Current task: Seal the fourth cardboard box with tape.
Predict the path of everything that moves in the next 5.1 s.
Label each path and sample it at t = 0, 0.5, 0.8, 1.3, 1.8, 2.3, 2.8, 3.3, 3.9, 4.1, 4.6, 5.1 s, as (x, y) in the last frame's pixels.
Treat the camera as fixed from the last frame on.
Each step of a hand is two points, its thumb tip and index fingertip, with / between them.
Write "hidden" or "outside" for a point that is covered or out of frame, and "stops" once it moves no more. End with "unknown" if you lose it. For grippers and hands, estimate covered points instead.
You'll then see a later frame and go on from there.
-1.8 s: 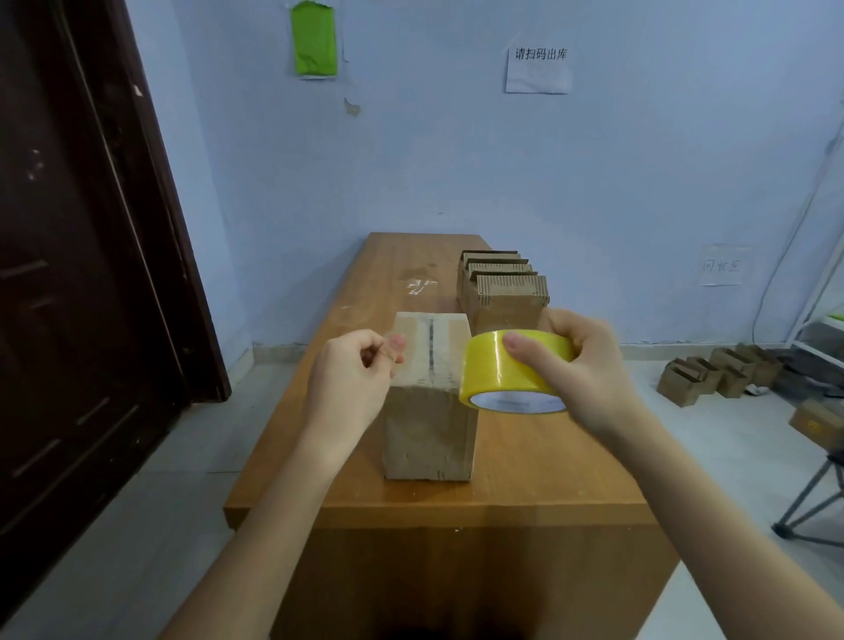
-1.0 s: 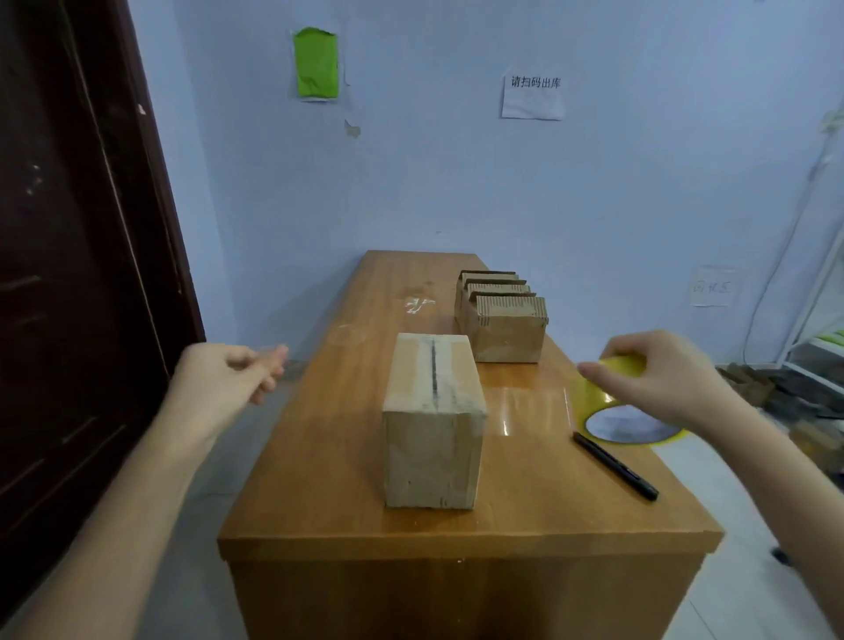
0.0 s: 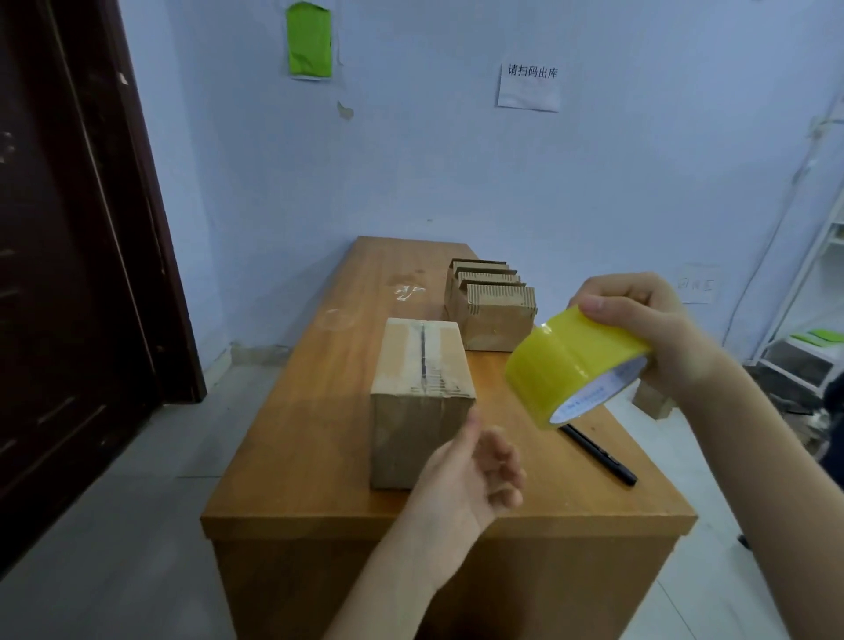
yellow tape roll: (578, 367) (582, 387) (552, 407) (532, 399) (530, 403) (520, 417) (519, 423) (517, 420) (518, 419) (515, 421) (513, 419) (545, 444)
left hand: (482, 410)/(510, 449) (402, 361)/(410, 408) (377, 360)/(375, 412) (368, 353)/(355, 397) (367, 366)/(356, 409) (377, 384)/(360, 419) (340, 410)/(339, 424) (364, 423)/(351, 400) (428, 400)/(413, 353) (434, 394)/(417, 351) (454, 407)/(464, 359) (421, 416)/(457, 381)
right hand: (573, 320)/(581, 338) (534, 339)/(571, 369) (502, 362)/(529, 381) (466, 370)/(518, 370) (460, 381)/(513, 380) (447, 384)/(503, 395) (442, 377)/(491, 415) (442, 377)/(486, 409) (439, 376)/(487, 410) (440, 377)/(488, 410) (480, 363)/(477, 380) (497, 395)/(502, 413)

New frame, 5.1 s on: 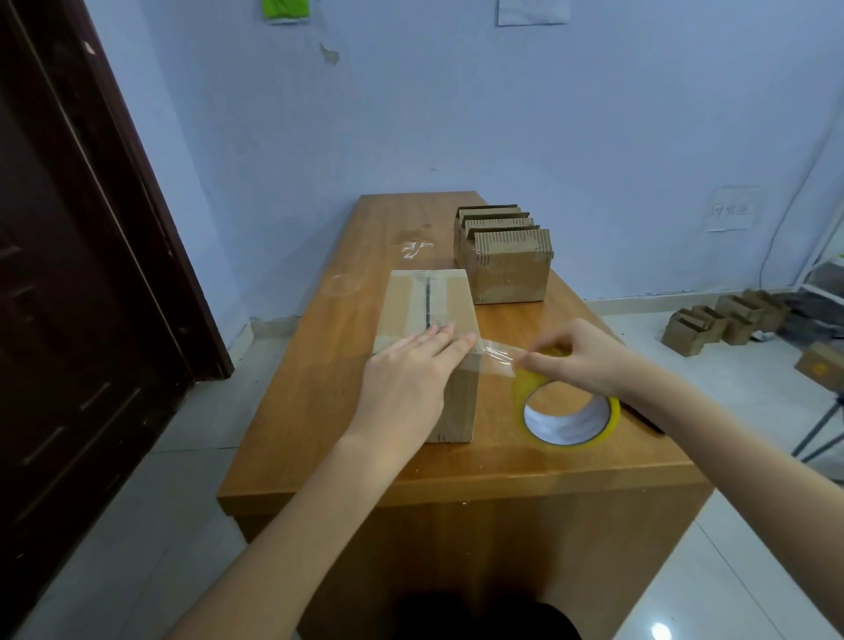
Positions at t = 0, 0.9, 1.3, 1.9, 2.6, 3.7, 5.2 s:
yellow tape roll: (566, 402) (539, 409) (525, 403) stops
black utility knife: (637, 414) (637, 414) (637, 414) (637, 414) (637, 414) (532, 368) (570, 377)
left hand: (430, 380)/(465, 339) (423, 362)/(454, 322) (430, 339)/(457, 293) (430, 334)/(452, 292) (440, 364)/(458, 334) (450, 345)/(459, 310) (426, 330)/(461, 310)
right hand: (511, 351)/(517, 370) (507, 359)/(515, 377) (462, 364)/(471, 311) (430, 412)/(447, 324) (495, 357)/(488, 318) (526, 368)/(509, 380) (574, 379)/(558, 396)

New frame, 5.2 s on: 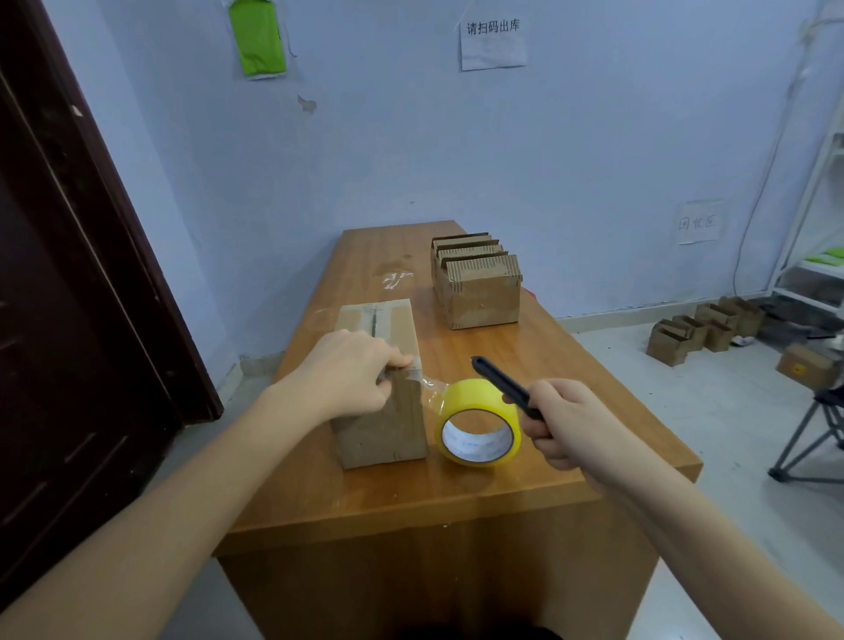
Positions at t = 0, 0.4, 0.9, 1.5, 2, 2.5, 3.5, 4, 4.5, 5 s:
yellow tape roll: (477, 424) (477, 424) (477, 424) (470, 430) (496, 430) (518, 431) stops
black utility knife: (517, 393) (596, 389) (580, 410) (549, 411) stops
left hand: (394, 359)/(427, 338) (396, 358)/(427, 336) (394, 363)/(425, 338) (396, 360)/(424, 334) (399, 373)/(417, 340) (313, 391)/(345, 336) (338, 388)/(339, 368) (337, 385)/(343, 367) (349, 408)/(342, 368) (349, 352)/(341, 371)
right hand: (531, 395)/(517, 413) (588, 393)/(595, 395) (572, 399)/(589, 400) (440, 385)/(440, 392) (504, 382)/(510, 396) (450, 380)/(437, 342) (408, 379)/(401, 358) (411, 365)/(401, 355) (403, 400)/(403, 358) (384, 344)/(407, 359)

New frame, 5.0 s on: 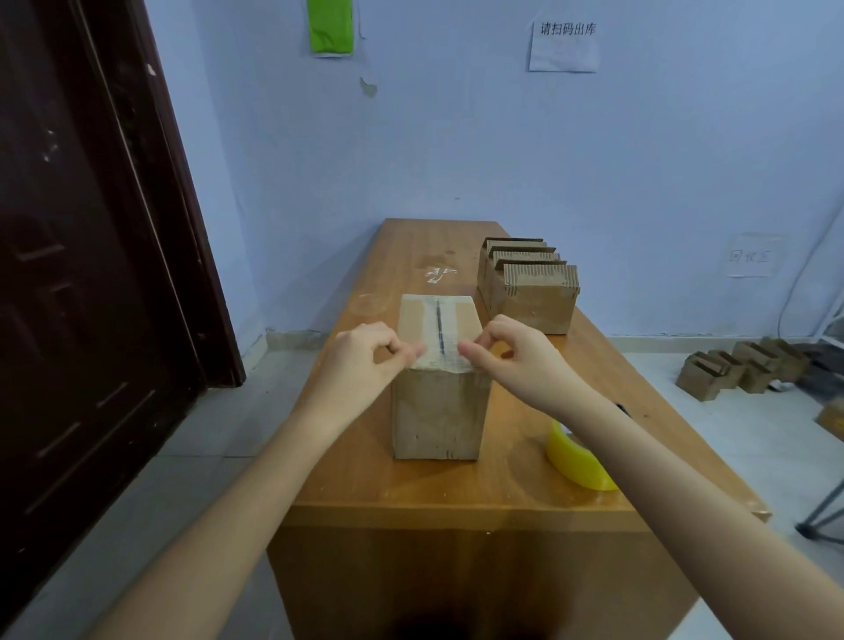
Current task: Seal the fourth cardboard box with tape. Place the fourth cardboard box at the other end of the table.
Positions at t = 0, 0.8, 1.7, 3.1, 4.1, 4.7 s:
small brown cardboard box: (439, 376) (439, 376) (439, 376) (412, 288) (425, 278) (416, 329)
left hand: (424, 344)/(408, 361) (433, 382)/(409, 360) (393, 369)/(413, 356) (359, 192)/(345, 224) (381, 276)/(352, 284) (383, 364)/(347, 337)
right hand: (457, 340)/(473, 358) (440, 381)/(473, 361) (493, 368)/(469, 363) (491, 254)/(496, 266) (476, 307)/(496, 281) (439, 348)/(473, 332)

